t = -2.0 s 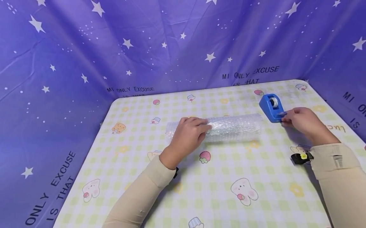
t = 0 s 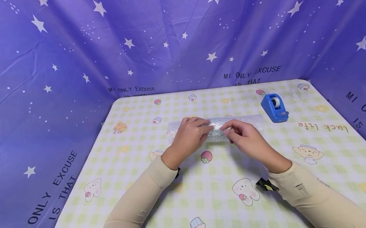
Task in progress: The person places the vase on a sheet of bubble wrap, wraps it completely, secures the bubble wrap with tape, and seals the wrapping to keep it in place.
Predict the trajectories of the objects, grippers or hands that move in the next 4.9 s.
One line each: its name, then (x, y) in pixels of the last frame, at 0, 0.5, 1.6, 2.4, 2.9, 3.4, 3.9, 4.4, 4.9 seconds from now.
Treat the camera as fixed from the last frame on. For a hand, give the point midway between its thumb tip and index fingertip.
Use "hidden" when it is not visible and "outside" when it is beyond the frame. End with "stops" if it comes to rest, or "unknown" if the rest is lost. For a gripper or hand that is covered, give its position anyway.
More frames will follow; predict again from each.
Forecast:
left hand: (214, 130) (215, 130) (215, 130) (215, 130) (215, 130) (215, 130) (214, 129) (212, 122) (211, 123)
right hand: (228, 131) (227, 134) (230, 133) (225, 123) (226, 125) (226, 127) (228, 129) (230, 130) (226, 150)

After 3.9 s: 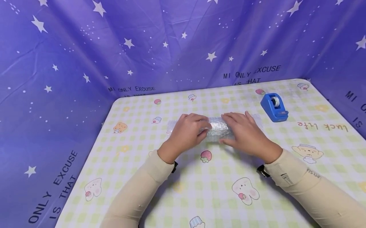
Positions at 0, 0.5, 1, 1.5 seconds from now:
left hand: (214, 129) (211, 121) (211, 122) (210, 124)
right hand: (227, 129) (229, 130) (226, 149) (225, 141)

